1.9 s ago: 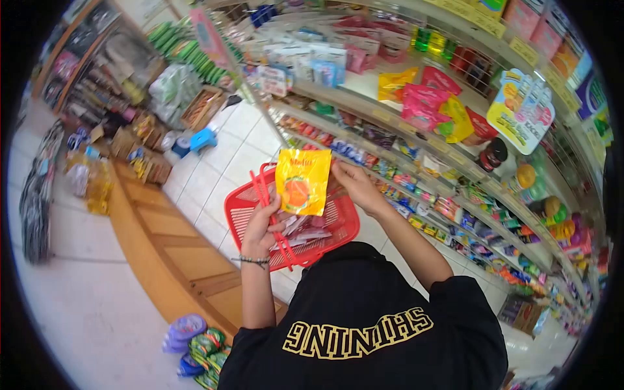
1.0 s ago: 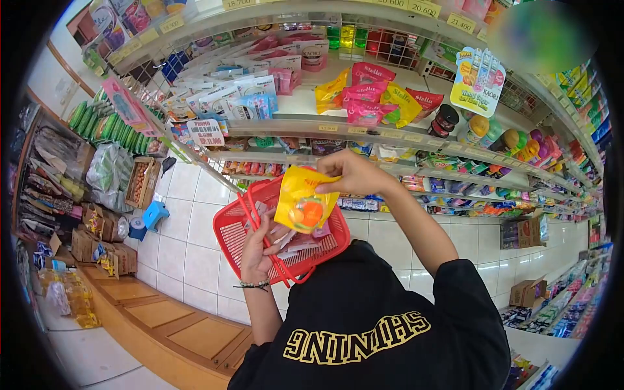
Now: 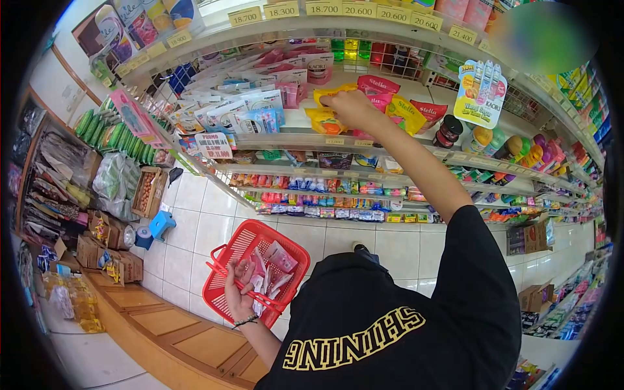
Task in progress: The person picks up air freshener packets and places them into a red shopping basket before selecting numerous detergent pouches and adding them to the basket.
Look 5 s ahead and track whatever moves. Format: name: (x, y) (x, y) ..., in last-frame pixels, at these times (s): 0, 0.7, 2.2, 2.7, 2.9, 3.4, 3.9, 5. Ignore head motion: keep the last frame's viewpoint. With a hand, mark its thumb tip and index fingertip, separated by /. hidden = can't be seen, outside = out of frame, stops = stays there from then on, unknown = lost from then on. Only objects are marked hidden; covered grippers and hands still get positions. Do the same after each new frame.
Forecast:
red shopping basket: (256, 272) (267, 260) (273, 243) (270, 249) (266, 251) (264, 257) (263, 259) (260, 272)
pink Kaori pouch: hidden (313, 61) (287, 206) (275, 238) (275, 239) (267, 246) (266, 250) (258, 265)
left hand: (226, 265)/(235, 260) (234, 259)/(243, 255) (238, 237)/(250, 247) (241, 239)/(250, 253) (235, 238)/(244, 254) (212, 239)/(219, 255) (215, 249)/(224, 264) (217, 268)/(228, 280)
right hand: (337, 112)/(329, 107) (304, 69)/(300, 59) (317, 204)/(311, 196) (289, 233)/(284, 228) (291, 240)/(287, 236) (289, 260)/(282, 258) (292, 255)/(277, 248) (295, 108)/(295, 96)

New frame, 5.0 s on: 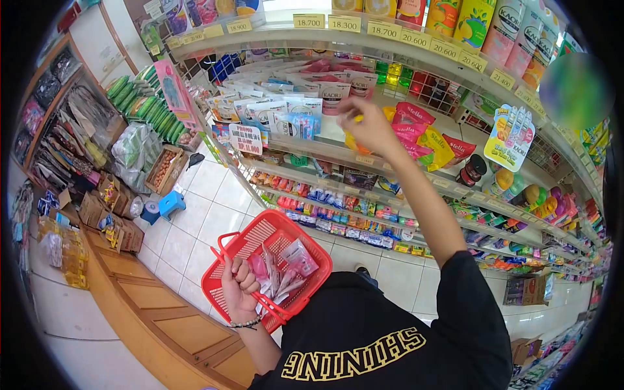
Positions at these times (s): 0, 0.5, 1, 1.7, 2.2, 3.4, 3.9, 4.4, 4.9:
red shopping basket: (267, 270) (259, 275) (262, 266) (266, 254) (262, 258) (254, 266) stops
pink Kaori pouch: (267, 263) (257, 268) (260, 259) (263, 248) (260, 252) (252, 260) stops
left hand: (225, 256)/(233, 271) (212, 271)/(221, 283) unknown
right hand: (338, 119)/(339, 108) (368, 72)/(365, 62) (350, 68)/(348, 58) (338, 51)/(338, 40) (343, 54)/(342, 42) (290, 111)/(296, 114) (296, 128)/(300, 122) (294, 131)/(302, 126) (295, 142)/(308, 128)

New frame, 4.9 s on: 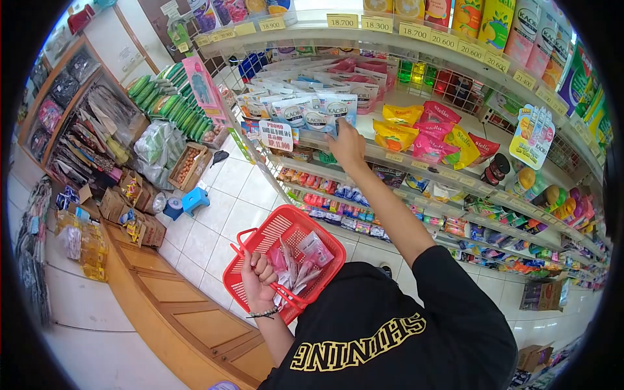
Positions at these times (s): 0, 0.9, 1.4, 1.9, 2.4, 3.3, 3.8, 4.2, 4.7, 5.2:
red shopping basket: (285, 263) (287, 260) (298, 245) (315, 237) (311, 229) (310, 231) (304, 233) (304, 241) (299, 246) (302, 249)
pink Kaori pouch: (283, 256) (286, 255) (299, 238) (316, 230) (313, 223) (313, 221) hidden hidden hidden hidden
bunch of blue Kaori pouches: (339, 111) (321, 109) (324, 115) (329, 113) (336, 107) (323, 168) (319, 217) (326, 226) (321, 232) (313, 248)
blue Kaori pouch: (313, 112) (313, 112) (313, 112) (313, 112) (313, 112) (313, 112) (313, 112) (313, 112) (311, 159) (327, 235)
left hand: (245, 250)/(253, 264) (247, 246)/(255, 260) (262, 223)/(268, 238) (276, 210)/(282, 226) (280, 192)/(283, 208) (278, 183)/(280, 198) (276, 195)/(277, 211) (271, 207)/(274, 223) (270, 214)/(274, 229) (268, 221)/(272, 236)
right hand: (327, 139)/(339, 125) (314, 118)/(344, 82) (322, 110)/(321, 93) (335, 94)/(330, 93) (347, 86)/(342, 85) (339, 149)/(335, 144) (326, 203)/(322, 196) (324, 140)/(328, 121) (329, 161)/(328, 152) (320, 214)/(317, 206)

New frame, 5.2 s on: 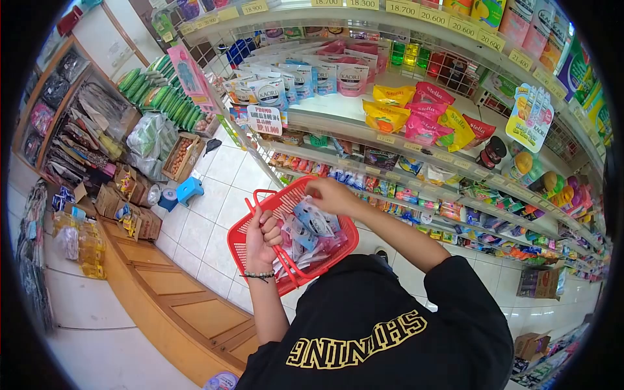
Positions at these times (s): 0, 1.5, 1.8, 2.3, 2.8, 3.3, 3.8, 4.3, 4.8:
red shopping basket: (293, 234) (285, 233) (289, 222) (286, 205) (288, 212) (292, 223) (294, 231) (292, 233) (291, 235)
bunch of blue Kaori pouches: (304, 232) (294, 228) (298, 222) (295, 205) hidden hidden hidden hidden hidden
blue Kaori pouch: (317, 218) (306, 209) (310, 200) (308, 188) hidden hidden hidden hidden hidden
blue and white Kaori pouches: (270, 94) (273, 88) (275, 87) (289, 79) (305, 170) (311, 238) (314, 241) (312, 242) (309, 244)
light blue Kaori pouch: hidden hidden hidden hidden (298, 100) (298, 100) (298, 100) (294, 100) (302, 83)
left hand: (258, 207)/(262, 222) (252, 209)/(257, 222) (255, 194)/(259, 208) (259, 170)/(260, 184) (258, 175)/(260, 190) (270, 188)/(273, 204) (268, 202)/(272, 218) unknown
right hand: (310, 198)/(307, 190) (286, 75)/(281, 70) (290, 76)/(286, 73) (304, 66)/(304, 64) (325, 155)/(326, 151) (306, 224)/(301, 215) (299, 139)/(298, 132) (303, 109)/(306, 103) (322, 89)/(322, 86)

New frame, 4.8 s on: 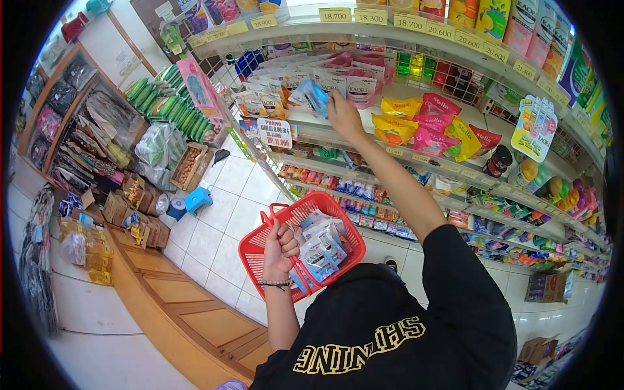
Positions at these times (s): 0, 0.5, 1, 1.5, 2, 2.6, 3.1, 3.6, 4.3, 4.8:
red shopping basket: (302, 247) (306, 243) (312, 244) (304, 245) (343, 251) (388, 294) (393, 317) (383, 322) (399, 317) (405, 315)
light blue Kaori pouch: (312, 97) (329, 239) (339, 238) (331, 240) (372, 245) (415, 279) (417, 299) (408, 309) (423, 304) (431, 299)
left hand: (275, 218)/(280, 234) (277, 216)/(281, 231) (276, 221)/(280, 235) (281, 221)/(284, 236) (308, 230)/(310, 245) (358, 275)/(358, 293) (362, 309)/(364, 325) (354, 310)/(355, 326) (370, 307)/(369, 324) (378, 304)/(378, 322)
right hand: (331, 103)/(331, 100) (335, 215)/(330, 218) (362, 223)/(363, 221) (380, 245)/(379, 243) (394, 251)/(392, 247) (483, 267)/(481, 261) (503, 164)/(521, 150) (499, 165)/(517, 153) (498, 168)/(521, 156) (484, 240)/(499, 222)

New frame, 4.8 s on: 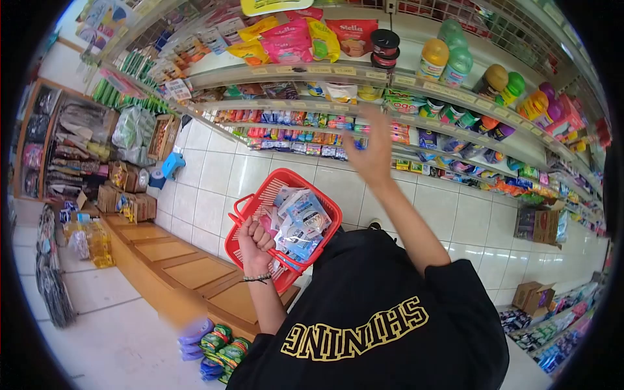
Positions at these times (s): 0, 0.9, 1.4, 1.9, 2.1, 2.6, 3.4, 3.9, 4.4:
red shopping basket: (284, 230) (202, 174) (193, 168) (188, 177) (185, 177) (180, 178) (176, 179) (174, 186) (177, 188)
light blue Kaori pouch: (306, 213) (215, 163) (235, 169) (201, 162) (193, 166) (186, 159) (190, 164) (188, 169) (191, 170)
left hand: (248, 216)/(248, 235) (190, 160)/(188, 178) (189, 151)/(186, 167) (177, 164)/(177, 178) (174, 165)/(175, 179) (170, 167)/(171, 180) (165, 171)/(165, 184) (163, 178)/(162, 192) (163, 182)/(162, 195)
right hand: (345, 135)/(361, 110) (257, 190)/(242, 161) (249, 174)/(245, 168) (215, 151)/(216, 146) (205, 153)/(208, 148) (190, 148)/(190, 143) (179, 72)/(180, 64) (207, 34)/(204, 29) (186, 53)/(199, 42)

